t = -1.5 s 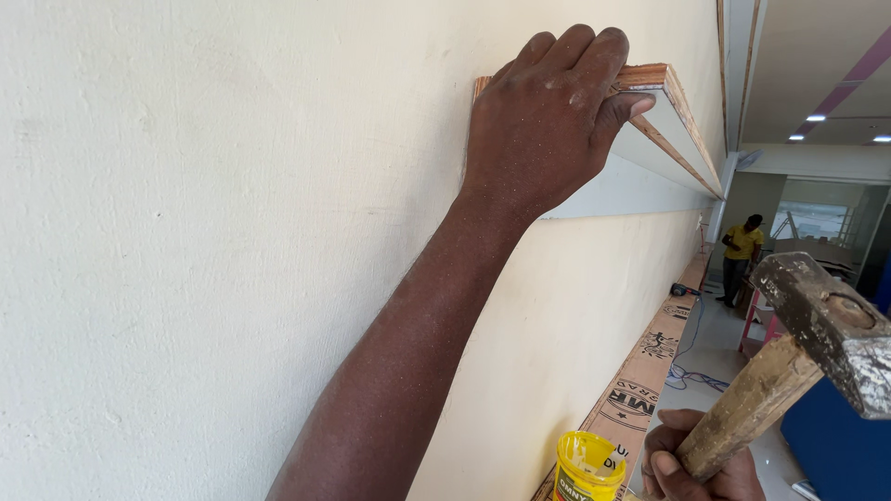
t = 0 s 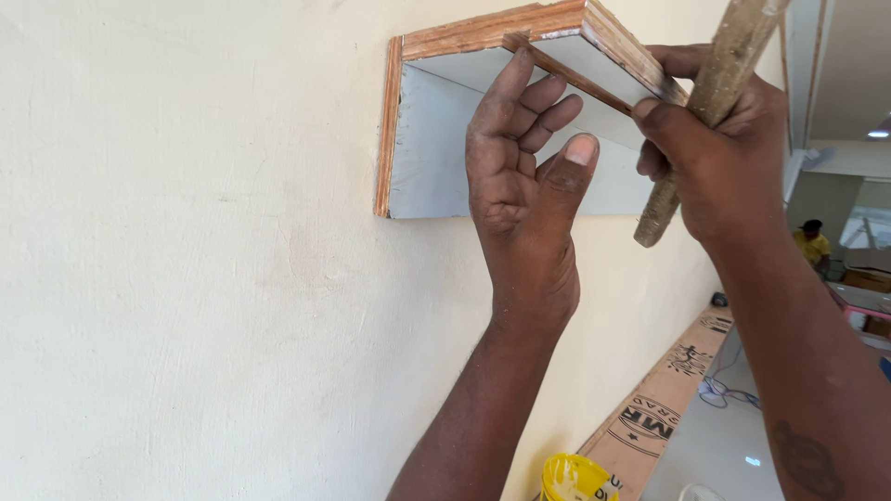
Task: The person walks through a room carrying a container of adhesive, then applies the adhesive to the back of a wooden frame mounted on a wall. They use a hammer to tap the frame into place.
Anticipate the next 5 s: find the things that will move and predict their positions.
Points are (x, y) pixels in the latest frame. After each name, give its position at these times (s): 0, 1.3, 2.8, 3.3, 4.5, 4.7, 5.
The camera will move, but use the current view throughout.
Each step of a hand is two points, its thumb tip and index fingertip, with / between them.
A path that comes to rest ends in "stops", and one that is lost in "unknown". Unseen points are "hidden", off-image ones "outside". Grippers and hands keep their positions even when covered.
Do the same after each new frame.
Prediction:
wooden-handled hammer: (727, 63) (696, 82) (800, 57) (821, 52) (793, 66) (777, 61) (778, 66)
left hand: (586, 151)/(526, 89) (601, 156)/(583, 108) (643, 165)/(616, 119) (621, 153)/(608, 105) (582, 120)/(567, 60) (583, 122)/(580, 67) (605, 142)/(601, 94)
right hand: (640, 102)/(643, 61) (610, 109)/(641, 81) (675, 92)/(707, 135) (683, 90)/(699, 112) (675, 111)/(684, 91) (665, 99)/(669, 85) (671, 97)/(681, 117)

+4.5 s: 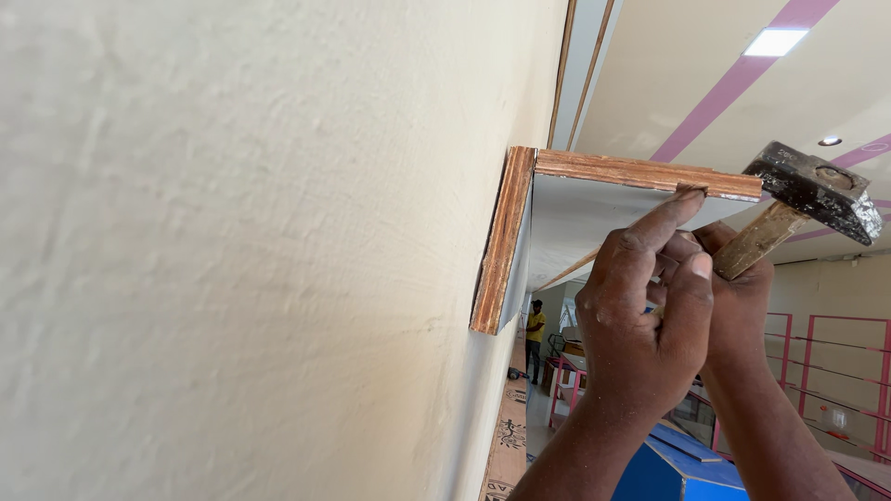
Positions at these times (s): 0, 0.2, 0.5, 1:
wooden-handled hammer: (766, 232) (767, 230) (755, 229) (747, 225)
left hand: (695, 259)/(686, 208) (680, 256)/(673, 209) (659, 266)/(649, 224) (663, 290)/(635, 311)
right hand: (676, 242)/(675, 227) (679, 234)/(673, 222) (673, 230)/(673, 245) (661, 224)/(661, 222)

